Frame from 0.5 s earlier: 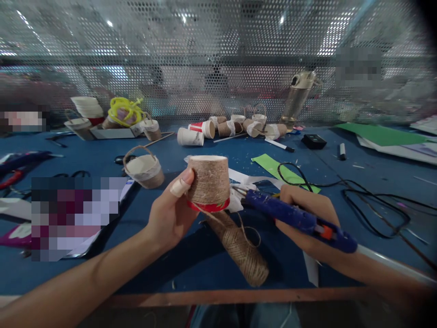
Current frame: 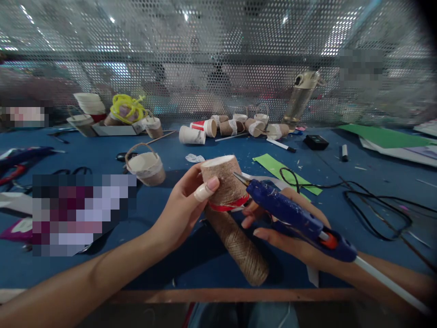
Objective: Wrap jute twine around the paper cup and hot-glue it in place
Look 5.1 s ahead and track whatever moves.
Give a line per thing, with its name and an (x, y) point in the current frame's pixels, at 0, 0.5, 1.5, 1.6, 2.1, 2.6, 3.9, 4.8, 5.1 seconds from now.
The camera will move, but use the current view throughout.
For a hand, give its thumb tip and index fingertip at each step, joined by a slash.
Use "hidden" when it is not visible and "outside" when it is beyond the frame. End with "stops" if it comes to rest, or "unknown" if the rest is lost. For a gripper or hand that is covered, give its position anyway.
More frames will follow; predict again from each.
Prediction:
twine-wrapped paper cup with red rim: (225, 183) (225, 186) (232, 193) (232, 193) (233, 195) (235, 198) (219, 185) (210, 184) (212, 182)
blue hot glue gun: (295, 216) (310, 212) (304, 200) (304, 200) (302, 200) (299, 200) (296, 200) (300, 231) (300, 238)
left hand: (220, 177)/(221, 168) (224, 184)/(218, 167) (227, 197)/(224, 175) (227, 197)/(224, 175) (228, 199)/(226, 176) (224, 202)/(229, 175) (212, 180)/(221, 167) (202, 171)/(215, 168) (204, 175)/(216, 164)
right hand: (257, 241)/(261, 211) (265, 215)/(276, 210) (265, 205)/(275, 199) (264, 206)/(275, 200) (263, 206)/(278, 202) (262, 216)/(278, 206) (260, 215)/(270, 203) (270, 229)/(289, 232) (273, 227)/(291, 232)

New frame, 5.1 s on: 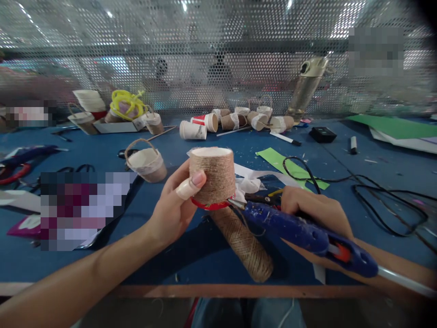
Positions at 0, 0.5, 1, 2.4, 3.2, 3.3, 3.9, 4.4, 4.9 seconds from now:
twine-wrapped paper cup with red rim: (212, 178) (211, 175) (217, 176) (211, 173) (212, 174) (212, 174) (221, 177) (225, 180) (227, 183)
blue hot glue gun: (305, 235) (299, 231) (297, 233) (298, 224) (301, 231) (300, 228) (310, 207) (308, 206) (312, 193)
left hand: (204, 170)/(217, 159) (202, 168)/(214, 156) (208, 167)/(218, 152) (199, 164)/(212, 159) (197, 163)/(205, 139) (196, 163)/(206, 141) (210, 171)/(210, 152) (225, 180)/(216, 155) (229, 182)/(219, 158)
right hand: (277, 223)/(296, 229) (278, 218)/(297, 224) (280, 216)/(295, 223) (285, 219)/(300, 220) (286, 221)/(300, 224) (285, 220)/(300, 223) (267, 219)/(278, 206) (261, 216)/(272, 208) (264, 204)/(278, 198)

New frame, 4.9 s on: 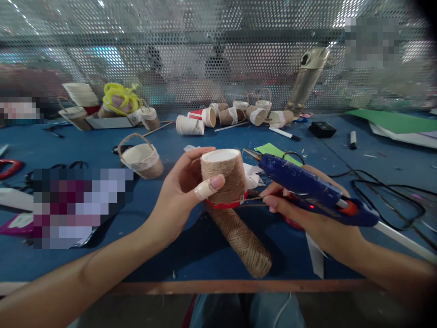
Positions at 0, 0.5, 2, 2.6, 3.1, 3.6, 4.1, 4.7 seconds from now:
twine-wrapped paper cup with red rim: (224, 179) (227, 182) (234, 188) (235, 192) (235, 190) (235, 187) (224, 180) (221, 177)
blue hot glue gun: (311, 189) (313, 183) (300, 178) (302, 182) (298, 178) (295, 180) (292, 180) hidden
left hand: (226, 178)/(216, 153) (227, 180)/(219, 159) (231, 198)/(223, 164) (221, 204)/(227, 162) (222, 194)/(229, 161) (230, 194)/(233, 159) (210, 175)/(216, 148) (203, 171)/(212, 148)
right hand: (263, 200)/(276, 194) (263, 196)/(274, 194) (261, 194)/(272, 201) (259, 211)/(276, 201) (260, 203)/(268, 200) (260, 199)/(270, 194) (258, 197)/(265, 191) unknown

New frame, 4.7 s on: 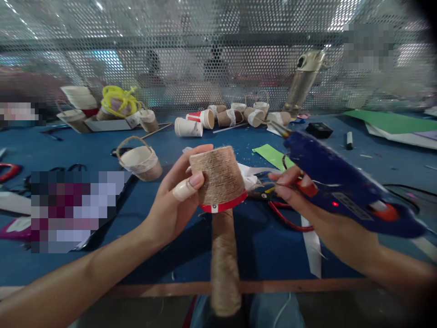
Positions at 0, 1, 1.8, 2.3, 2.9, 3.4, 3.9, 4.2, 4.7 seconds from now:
twine-wrapped paper cup with red rim: (218, 179) (208, 176) (206, 178) (206, 178) (207, 178) (205, 178) (203, 179) (207, 179) (220, 182)
blue hot glue gun: hidden (328, 206) (304, 232) (300, 232) (298, 232) (296, 229) (295, 223) (303, 210) (299, 202)
left hand: (200, 174)/(210, 151) (190, 160)/(209, 149) (191, 165)/(204, 141) (192, 166)/(204, 142) (198, 164)/(207, 144) (192, 161)/(208, 149) (182, 158)/(207, 147) (191, 163)/(208, 148) (208, 172)/(215, 153)

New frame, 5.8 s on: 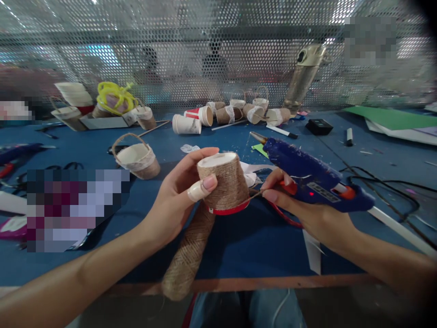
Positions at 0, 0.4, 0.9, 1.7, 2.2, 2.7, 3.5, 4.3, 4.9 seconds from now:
twine-wrapped paper cup with red rim: (224, 183) (227, 186) (229, 188) (229, 192) (219, 180) (216, 177) (203, 173) (201, 173) (203, 176)
blue hot glue gun: (311, 178) (299, 173) (293, 173) (292, 179) (293, 179) (292, 188) (298, 215) (298, 216) (297, 229)
left hand: (216, 176)/(215, 155) (216, 184)/(217, 156) (217, 191)/(220, 158) (215, 189)/(225, 163) (207, 166)/(213, 153) (203, 157)/(219, 155) (193, 158)/(205, 144) (192, 161)/(202, 147) (197, 162)/(205, 149)
right hand: (262, 192)/(270, 193) (258, 191)/(263, 195) (255, 194)/(264, 197) (250, 201)/(269, 197) (254, 195)/(264, 193) (253, 204)/(262, 196) (270, 214)/(289, 217) (278, 211)/(294, 216) (277, 218)/(292, 223)

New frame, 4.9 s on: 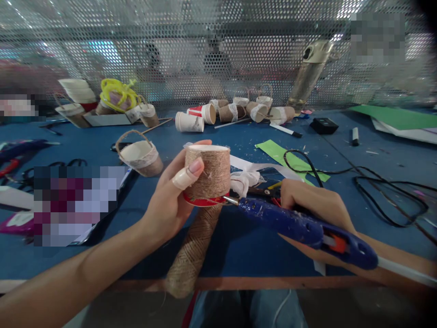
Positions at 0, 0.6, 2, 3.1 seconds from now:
twine-wrapped paper cup with red rim: (208, 174) (207, 174) (208, 172) (217, 170)
blue hot glue gun: (302, 229) (304, 229) (316, 201) (319, 179)
left hand: (202, 159)/(209, 147) (195, 154)/(208, 148) (188, 148)/(208, 145) (208, 156)/(209, 148)
right hand: (281, 217)/(297, 223) (284, 220)/(299, 222) (281, 199)/(298, 207) (265, 200)/(275, 199)

